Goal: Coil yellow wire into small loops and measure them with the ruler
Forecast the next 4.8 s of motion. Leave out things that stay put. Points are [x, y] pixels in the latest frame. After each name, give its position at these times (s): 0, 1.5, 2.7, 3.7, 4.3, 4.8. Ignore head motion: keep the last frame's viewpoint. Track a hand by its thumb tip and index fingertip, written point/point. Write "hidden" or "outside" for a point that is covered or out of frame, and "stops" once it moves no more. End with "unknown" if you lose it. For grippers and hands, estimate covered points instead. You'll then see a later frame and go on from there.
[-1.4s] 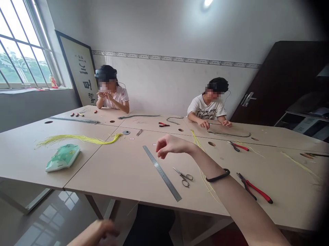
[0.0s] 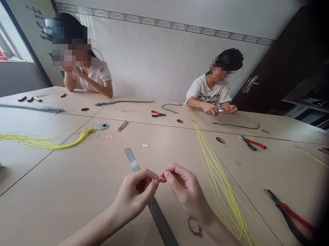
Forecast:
thin yellow wire strand: [159, 180] [155, 176] [156, 181] [160, 187] stops
left hand: [159, 179]/[160, 188] [156, 176]/[153, 187] [156, 180]/[154, 190] [157, 187]/[156, 198] [162, 183]/[158, 196] [163, 186]/[155, 198]
right hand: [164, 171]/[161, 182] [184, 173]/[183, 181] [196, 234]/[188, 225] [164, 186]/[165, 192] [162, 182]/[163, 189] [164, 187]/[162, 193]

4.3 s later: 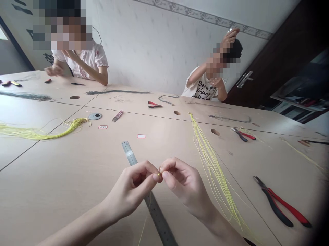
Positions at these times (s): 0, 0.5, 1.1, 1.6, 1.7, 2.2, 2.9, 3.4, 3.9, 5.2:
thin yellow wire strand: [159, 175] [159, 178] [151, 166] [152, 170] [155, 174] [158, 178] [161, 188] [161, 186] [160, 182] [161, 194]
large red and black pliers: [275, 200] [275, 200] [275, 200] [275, 200] [275, 200] [274, 197] [216, 198] [179, 182] [192, 207] [177, 205]
left hand: [161, 172]/[156, 185] [163, 175]/[154, 187] [154, 164]/[148, 174] [155, 170]/[147, 181] [157, 172]/[149, 183] [160, 177]/[152, 189] [162, 190]/[156, 198] [164, 186]/[157, 195] [164, 179]/[155, 191] [162, 191]/[153, 201]
right hand: [161, 171]/[162, 178] [163, 176]/[162, 182] [157, 203]/[154, 202] [185, 234]/[176, 221] [196, 208]/[188, 198] [269, 200]/[284, 203] [186, 208]/[184, 195] [165, 177]/[168, 190] [180, 223]/[176, 200] [178, 199]/[172, 190]

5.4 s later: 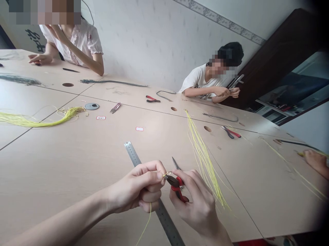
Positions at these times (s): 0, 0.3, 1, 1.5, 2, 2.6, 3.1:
thin yellow wire strand: [164, 176] [165, 175] [162, 168] [159, 160] [157, 157] [158, 156] [156, 154]
large red and black pliers: [177, 186] [177, 186] [174, 194] [186, 165] [196, 149] [233, 164] [233, 164]
left hand: [166, 173]/[157, 181] [167, 172]/[158, 181] [165, 164]/[156, 178] [161, 157]/[152, 170] [161, 155]/[152, 166] [163, 157]/[153, 166] [158, 150]/[151, 162]
right hand: [175, 183]/[171, 174] [174, 184]/[170, 176] [168, 209]/[162, 203] [178, 171]/[178, 161] [193, 153]/[196, 149] [183, 155]/[177, 154] [162, 155]/[160, 156]

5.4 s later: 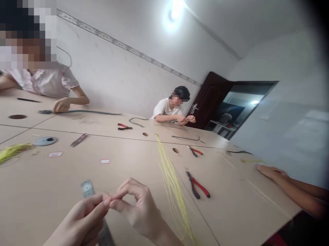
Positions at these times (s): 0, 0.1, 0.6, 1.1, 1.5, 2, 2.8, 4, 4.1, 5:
right hand: [107, 202]/[109, 204] [110, 200]/[111, 206] [117, 197]/[116, 207] [119, 197]/[116, 205] [118, 199]/[112, 200] [116, 204]/[109, 203] [115, 205]/[110, 210] [118, 204]/[116, 211] [115, 202]/[115, 209] [105, 181]/[111, 193]

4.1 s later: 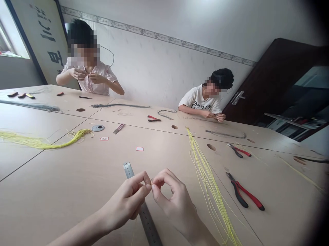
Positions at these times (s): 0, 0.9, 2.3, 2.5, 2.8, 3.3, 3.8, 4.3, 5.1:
thin yellow wire strand: [151, 185] hidden [186, 136] [187, 137] [180, 145] [185, 137] [188, 138] [195, 151] [191, 135]
left hand: [155, 179]/[147, 195] [146, 173]/[141, 180] [179, 132]/[185, 146] [181, 130]/[180, 147] [184, 132]/[167, 156] [187, 128]/[179, 147] [196, 133]/[172, 157] [216, 140]/[179, 166] [191, 131]/[172, 160]
right hand: [155, 185]/[155, 191] [149, 165]/[153, 177] [185, 140]/[193, 153] [189, 138]/[196, 154] [190, 147]/[190, 149] [181, 140]/[176, 156] [202, 135]/[194, 141] [207, 136]/[199, 157] [207, 136]/[204, 139]

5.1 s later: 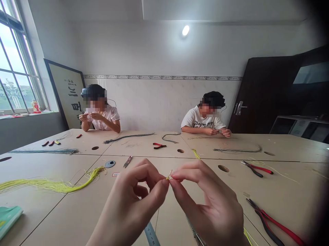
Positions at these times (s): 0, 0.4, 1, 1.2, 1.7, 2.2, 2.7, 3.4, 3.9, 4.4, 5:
thin yellow wire strand: [169, 178] [169, 180] [171, 187] [173, 187] [171, 185] [172, 183] [172, 185] [173, 190] [174, 194] [170, 190] [169, 189]
left hand: [169, 175]/[162, 195] [166, 181]/[167, 200] [172, 185]/[168, 197] [172, 187]/[167, 209] [171, 185]/[167, 207] [157, 179]/[165, 193] [157, 182]/[165, 194] [170, 189]/[168, 196] [166, 189]/[168, 206] [171, 187]/[164, 205] [171, 186]/[164, 208]
right hand: [176, 178]/[172, 182] [174, 180]/[171, 185] [177, 189]/[175, 198] [177, 189]/[175, 198] [178, 184]/[177, 193] [172, 182]/[171, 190] [170, 186]/[171, 190] [174, 188]/[179, 197] [178, 194]/[179, 201] [178, 189]/[178, 192] [176, 189]/[172, 194]

